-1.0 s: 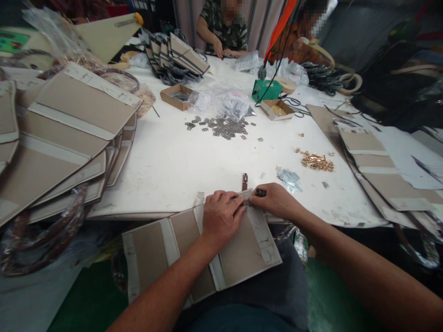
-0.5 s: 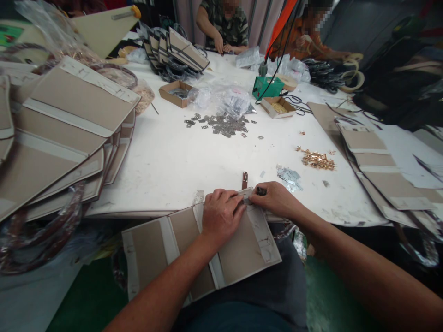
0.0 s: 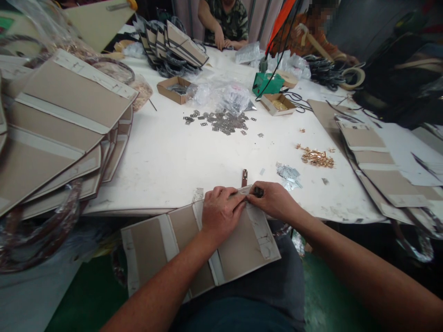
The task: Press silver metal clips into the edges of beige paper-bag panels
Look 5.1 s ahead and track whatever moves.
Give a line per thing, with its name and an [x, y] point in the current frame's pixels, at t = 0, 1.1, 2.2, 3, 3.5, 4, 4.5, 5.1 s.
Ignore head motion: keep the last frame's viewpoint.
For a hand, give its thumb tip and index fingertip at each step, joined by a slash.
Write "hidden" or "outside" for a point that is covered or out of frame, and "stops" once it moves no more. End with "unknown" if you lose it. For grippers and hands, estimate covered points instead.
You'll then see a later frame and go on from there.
small hand tool with wrapped handle: [258, 192] [260, 190] [296, 159] [274, 222] [273, 224] [284, 221] [274, 217] [272, 217]
dark square metal washer: hidden hidden [281, 161] [262, 220] [263, 220] [265, 220] [256, 219] [258, 220]
left hand: [243, 202]/[245, 196] [243, 200]/[247, 196] [251, 205]/[249, 194] [254, 212]/[250, 195] stops
right hand: [250, 195]/[255, 199] [254, 195]/[253, 198] [283, 160]/[285, 159] [267, 224]/[262, 222] [264, 223]/[262, 224] [269, 225]/[263, 220] [262, 219]/[256, 215] [263, 219]/[257, 217]

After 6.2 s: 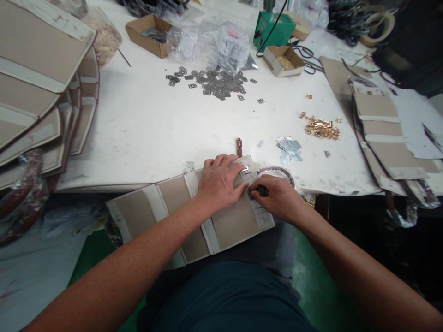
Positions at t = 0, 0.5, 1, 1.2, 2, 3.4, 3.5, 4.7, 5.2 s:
beige bag panel with brown handles: [193, 214] [192, 216] [192, 214] [192, 213] [192, 212] [192, 220] [192, 219] [206, 228] [206, 232]
small hand tool with wrapped handle: [264, 191] [265, 193] [272, 196] [271, 195] [271, 191] [289, 186] [295, 188] [251, 149] [243, 149]
left hand: [245, 184]/[244, 169] [247, 184]/[244, 169] [247, 188]/[243, 168] [248, 188]/[244, 168] [249, 188]/[243, 169] [245, 182]/[246, 169] [242, 175]/[245, 169] [234, 165]/[229, 169] [233, 162]/[232, 164]
right hand: [254, 192]/[250, 194] [254, 192]/[252, 191] [258, 195]/[254, 195] [258, 195]/[255, 196] [257, 193]/[256, 195] [269, 184]/[271, 186] [300, 154]/[300, 171] [262, 118]/[267, 151] [236, 129]/[248, 160]

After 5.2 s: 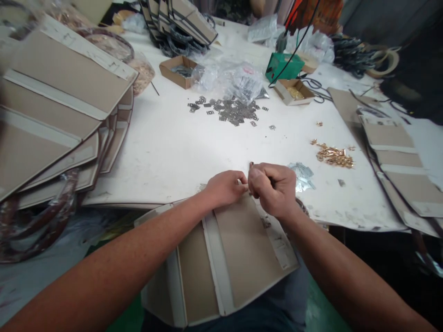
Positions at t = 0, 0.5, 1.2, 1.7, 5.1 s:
beige bag panel with brown handles: [217, 258] [216, 249] [211, 238] [211, 237] [299, 269]
small hand tool with wrapped handle: [267, 184] [276, 184] [306, 221] [297, 215] [241, 183]
left hand: [248, 185]/[246, 186] [248, 185]/[247, 186] [261, 276]/[269, 229] [266, 275]/[270, 226] [238, 253]/[237, 242]
right hand: [261, 166]/[270, 194] [286, 162]/[286, 190] [324, 190]/[318, 211] [334, 186]/[325, 205] [231, 188]/[237, 177]

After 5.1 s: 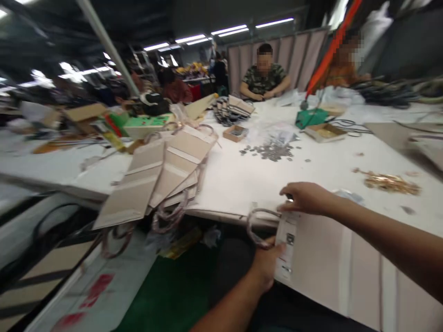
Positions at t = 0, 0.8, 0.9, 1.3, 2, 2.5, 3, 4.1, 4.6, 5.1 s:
beige bag panel with brown handles: [356, 267] [367, 246] [365, 244] [358, 239] [379, 254] [379, 262] [376, 261] [360, 257] [359, 253] [349, 249]
small hand tool with wrapped handle: [289, 196] [326, 214] [328, 212] [299, 201] [321, 208] [325, 224] [325, 220] [308, 210] [330, 189] [325, 210]
silver metal clip: hidden hidden hidden hidden hidden hidden hidden hidden [319, 194] [293, 199]
left hand: [294, 244]/[293, 246] [295, 227]/[295, 231] [295, 226]/[294, 230] [294, 225]/[295, 230] [298, 231]/[295, 233] [291, 231]/[287, 234] [268, 219]/[260, 203] [284, 215]/[286, 199] stops
right hand: [282, 199]/[286, 193] [351, 191]/[348, 212] [346, 191]/[344, 213] [297, 187]/[306, 208] [306, 208]/[313, 217] [300, 209]/[299, 211] [300, 205]/[298, 208] [302, 203]/[298, 203] [321, 192]/[320, 190] [298, 194]/[300, 199]

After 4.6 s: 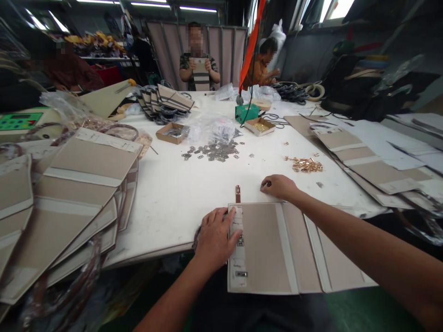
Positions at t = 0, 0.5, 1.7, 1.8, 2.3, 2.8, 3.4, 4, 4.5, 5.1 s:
beige bag panel with brown handles: [302, 248] [295, 249] [293, 250] [293, 250] [296, 248] [297, 248] [294, 246] [290, 246] [289, 246] [297, 246]
small hand tool with wrapped handle: [270, 184] [271, 214] [264, 221] [265, 221] [265, 215] [268, 213] [265, 196] [246, 190] [245, 190] [249, 195]
silver metal clip: [262, 190] [243, 207] [240, 212] stops
left hand: [238, 230]/[235, 210] [239, 231]/[236, 211] [239, 231]/[235, 211] [240, 231]/[235, 211] [232, 211]/[231, 204] [236, 210]/[234, 211] stops
right hand: [264, 190]/[263, 187] [246, 203]/[248, 208] [243, 213]/[248, 219] [243, 213]/[247, 218] [243, 211]/[246, 217] [243, 200]/[250, 209] [264, 176]/[266, 193] [232, 182]/[242, 195] [234, 182]/[245, 195] [236, 191]/[246, 203]

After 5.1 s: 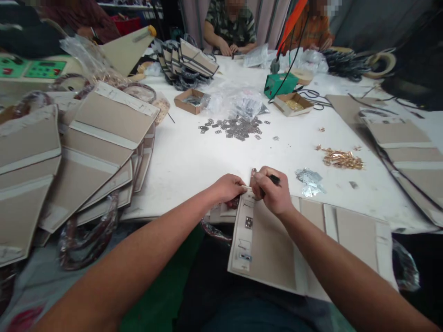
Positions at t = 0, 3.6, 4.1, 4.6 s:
beige bag panel with brown handles: [310, 245] hidden outside outside
small hand tool with wrapped handle: [268, 183] hidden [297, 257] [344, 290]
beige bag panel with brown handles: [24, 175] hidden [226, 300] [251, 300]

